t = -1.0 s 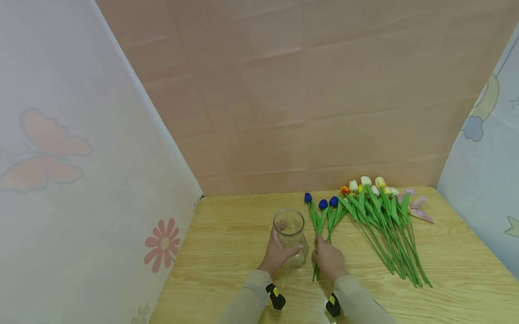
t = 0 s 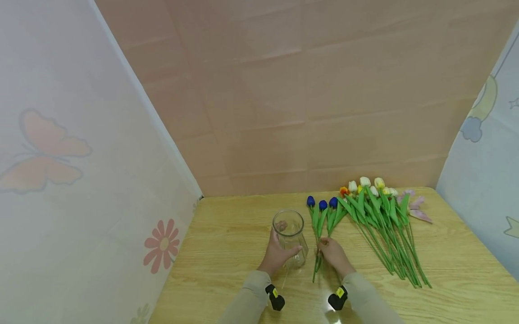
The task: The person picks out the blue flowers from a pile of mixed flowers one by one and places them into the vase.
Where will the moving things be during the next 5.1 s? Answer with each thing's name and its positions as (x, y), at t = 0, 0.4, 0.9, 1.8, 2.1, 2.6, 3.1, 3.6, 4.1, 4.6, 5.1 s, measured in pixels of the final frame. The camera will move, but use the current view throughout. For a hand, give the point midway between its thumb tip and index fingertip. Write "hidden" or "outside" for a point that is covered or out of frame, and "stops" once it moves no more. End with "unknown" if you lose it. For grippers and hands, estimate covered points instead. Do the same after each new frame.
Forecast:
blue tulip: (316, 231) (319, 228) (325, 202) (338, 195) (351, 190) (314, 200) (300, 208) (295, 212) stops
right hand: (325, 243) (326, 238) (331, 221) (343, 197) (354, 193) (320, 199) (304, 206) (304, 210) (326, 219) (335, 239) (334, 245)

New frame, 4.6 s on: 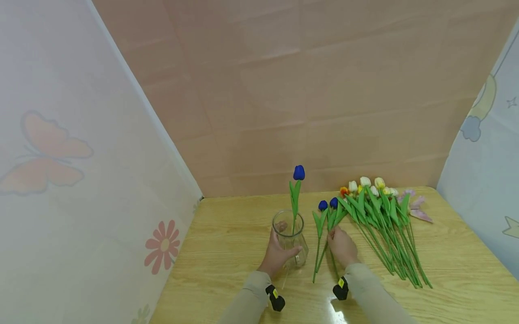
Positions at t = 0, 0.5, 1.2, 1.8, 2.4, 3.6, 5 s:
pale pink tulip: (333, 227) (333, 228) (341, 226) (344, 220) (367, 217) (364, 225) (364, 225)
right hand: (335, 240) (334, 245) (346, 235) (349, 223) (375, 225) (353, 233) (339, 227)

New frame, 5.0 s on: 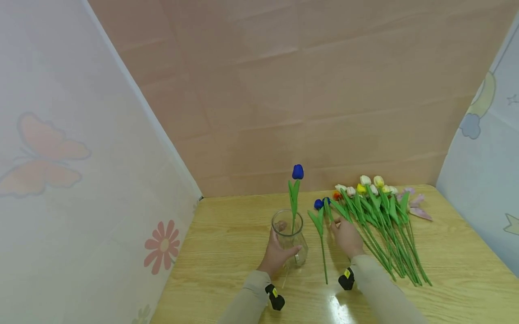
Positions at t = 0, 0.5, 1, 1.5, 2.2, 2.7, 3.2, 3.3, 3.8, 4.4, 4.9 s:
blue tulip: (333, 224) (338, 195) (341, 184) (332, 194) (297, 208) (286, 214) stops
right hand: (338, 225) (344, 200) (343, 189) (335, 194) (300, 209) (290, 216) (301, 212) (309, 209) (324, 229) (328, 241) (333, 240)

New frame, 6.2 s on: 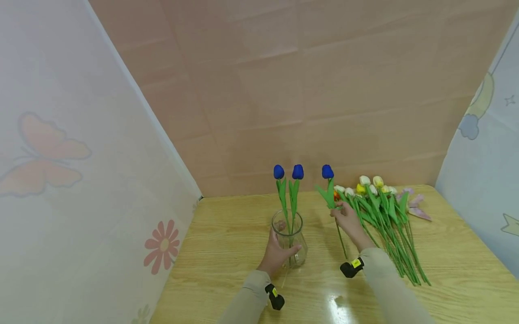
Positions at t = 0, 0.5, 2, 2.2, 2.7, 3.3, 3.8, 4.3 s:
blue tulip: (332, 208) (340, 184) (293, 218) (289, 219) (287, 224) (281, 229) stops
right hand: (338, 208) (346, 182) (298, 211) (295, 215) (296, 218) (337, 216) (349, 238) (353, 242)

